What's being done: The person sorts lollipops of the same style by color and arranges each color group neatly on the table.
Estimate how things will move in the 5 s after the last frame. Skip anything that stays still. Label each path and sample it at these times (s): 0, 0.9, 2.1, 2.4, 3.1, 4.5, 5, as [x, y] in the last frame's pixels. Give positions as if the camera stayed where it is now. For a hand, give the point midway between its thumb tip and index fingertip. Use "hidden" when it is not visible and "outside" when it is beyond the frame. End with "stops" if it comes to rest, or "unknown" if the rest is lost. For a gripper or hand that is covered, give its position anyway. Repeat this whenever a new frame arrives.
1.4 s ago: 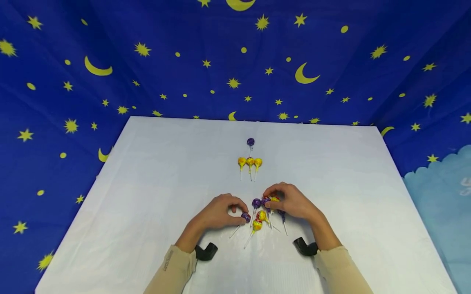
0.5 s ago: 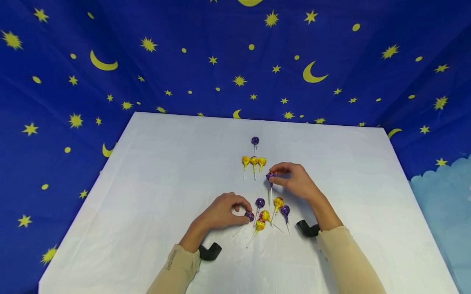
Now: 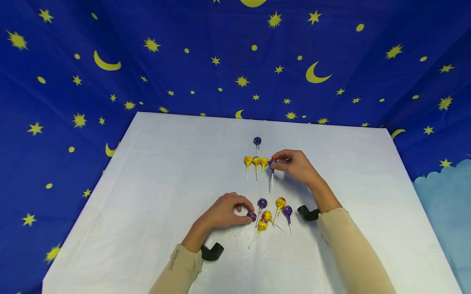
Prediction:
purple lollipop: [272, 164] [269, 145] stops
right hand: [269, 163] [267, 142] [266, 139] [266, 140] [270, 140] [271, 174] [268, 195]

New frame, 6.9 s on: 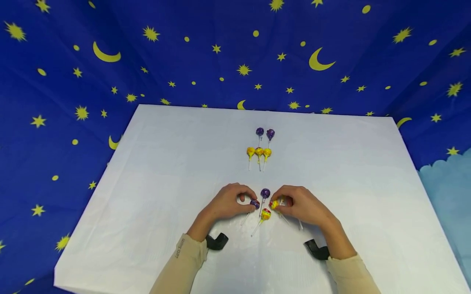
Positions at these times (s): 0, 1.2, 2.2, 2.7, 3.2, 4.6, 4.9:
purple lollipop: [255, 204] [253, 153] [255, 128] [253, 131] stops
left hand: [254, 204] [250, 152] [251, 126] [251, 129] [251, 132] [244, 144] [251, 162]

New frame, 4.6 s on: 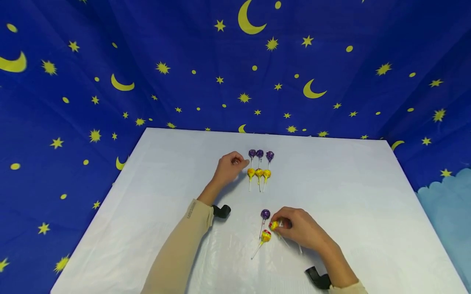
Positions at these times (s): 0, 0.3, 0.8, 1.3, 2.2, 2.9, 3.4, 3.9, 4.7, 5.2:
yellow lollipop: [274, 225] [274, 225] [274, 225] [274, 226] [274, 225] [274, 224] [274, 224] [274, 223] [276, 207] [277, 192]
yellow lollipop: [266, 236] [266, 236] [266, 236] [265, 235] [261, 222] [258, 219] stops
left hand: [244, 162] [251, 180] [262, 215] [268, 238] [263, 225] [259, 221] stops
right hand: [272, 226] [271, 226] [272, 226] [271, 226] [271, 226] [271, 226] [270, 226] [270, 225] [273, 209] [275, 193]

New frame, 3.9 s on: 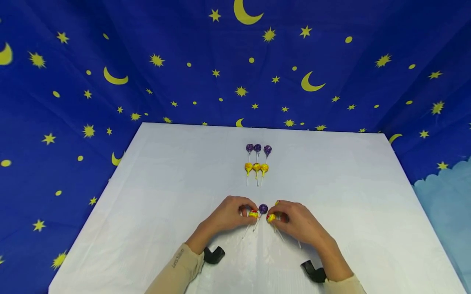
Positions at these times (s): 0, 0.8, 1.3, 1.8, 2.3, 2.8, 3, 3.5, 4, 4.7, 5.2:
yellow lollipop: [272, 218] [273, 202] [275, 187] [276, 175] [275, 171] stops
right hand: [268, 219] [270, 204] [273, 188] [274, 174] [273, 169] [271, 167] [271, 167] [275, 172] [277, 182] [285, 209] [287, 220]

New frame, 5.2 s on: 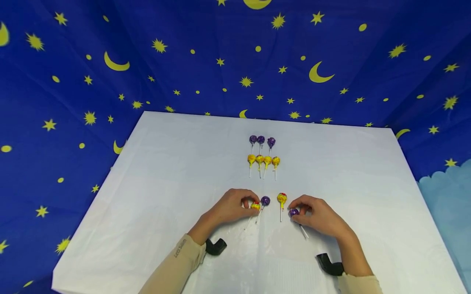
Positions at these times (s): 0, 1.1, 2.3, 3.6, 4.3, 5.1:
yellow lollipop: [255, 206] [249, 185] [243, 158] stops
left hand: [258, 209] [251, 186] [244, 157] [249, 155] [257, 178] [267, 203]

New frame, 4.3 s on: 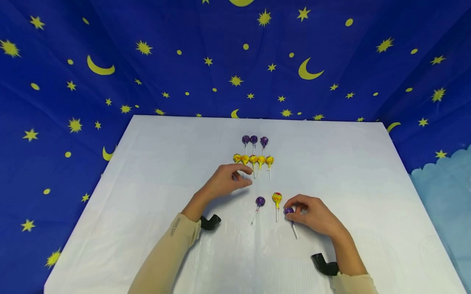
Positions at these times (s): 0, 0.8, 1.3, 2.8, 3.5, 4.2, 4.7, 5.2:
purple lollipop: [288, 212] [289, 212] [288, 211] [286, 171] [280, 150] [276, 142] [272, 141] [272, 140]
left hand: [250, 179] [261, 203] stops
right hand: [285, 212] [283, 213] [284, 213] [281, 171] [278, 149] [273, 140] [269, 139] [269, 138]

